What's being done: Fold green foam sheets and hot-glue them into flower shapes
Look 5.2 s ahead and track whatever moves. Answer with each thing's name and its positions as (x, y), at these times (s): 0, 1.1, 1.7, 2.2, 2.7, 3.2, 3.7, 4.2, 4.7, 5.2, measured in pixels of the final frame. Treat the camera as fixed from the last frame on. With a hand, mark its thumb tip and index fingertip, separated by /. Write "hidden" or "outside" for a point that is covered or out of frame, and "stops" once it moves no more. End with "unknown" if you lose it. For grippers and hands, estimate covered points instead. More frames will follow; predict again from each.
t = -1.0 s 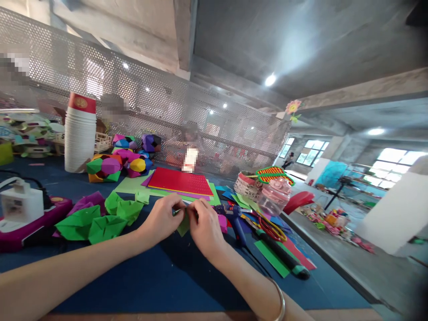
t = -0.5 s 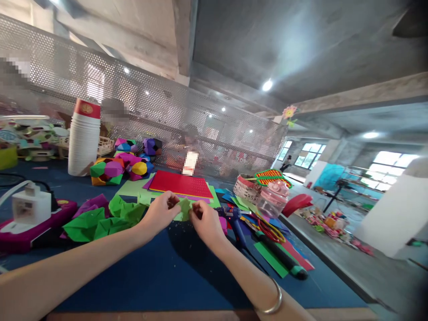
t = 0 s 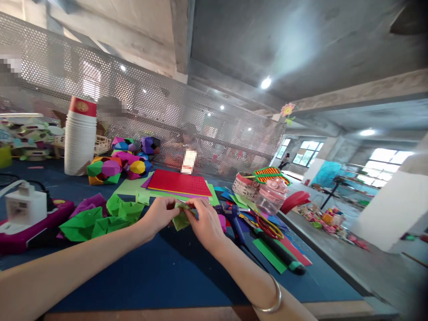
light green folded foam piece: (181, 218) (184, 216) (180, 212) (179, 211) (178, 210) (174, 205) (173, 209) (174, 210) (174, 209) (173, 207)
dark blue hot glue gun: (231, 215) (231, 215) (231, 215) (231, 215) (226, 211) (197, 200) (195, 211) stops
left hand: (187, 209)/(185, 209) (187, 211)/(187, 215) (185, 208)/(186, 211) (184, 207)/(184, 210) (182, 207)/(182, 210) (175, 203)/(175, 205) (174, 204)/(172, 210) (176, 205)/(168, 211) (176, 202)/(166, 210) (175, 202)/(173, 206)
right hand: (187, 210)/(186, 206) (191, 204)/(191, 210) (202, 216)/(198, 221) (220, 245)/(214, 250) (224, 219)/(229, 214) (195, 205)/(196, 203) (195, 216)/(199, 215) stops

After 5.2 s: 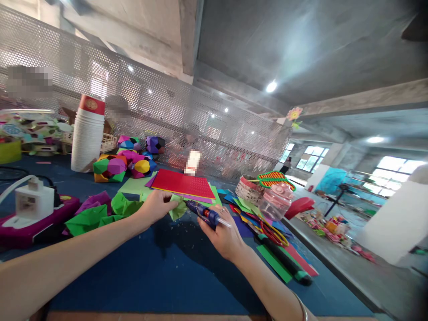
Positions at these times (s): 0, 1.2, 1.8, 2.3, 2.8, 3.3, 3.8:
light green folded foam piece: (177, 209) (178, 208) (178, 208) (181, 212) (181, 220) (178, 227) (177, 227)
dark blue hot glue gun: (205, 213) (207, 213) (226, 213) (235, 214) stops
left hand: (180, 203)/(177, 208) (180, 202)/(177, 208) (180, 203)/(177, 209) (184, 208)/(186, 211) (186, 215)/(187, 218) (180, 221)/(185, 225) (181, 221)/(185, 225)
right hand: (202, 219)/(205, 218) (203, 218)/(205, 217) (221, 222)/(222, 217) (207, 202)/(203, 201) (190, 214)/(189, 214) (184, 220)/(185, 220) (184, 220)/(186, 220)

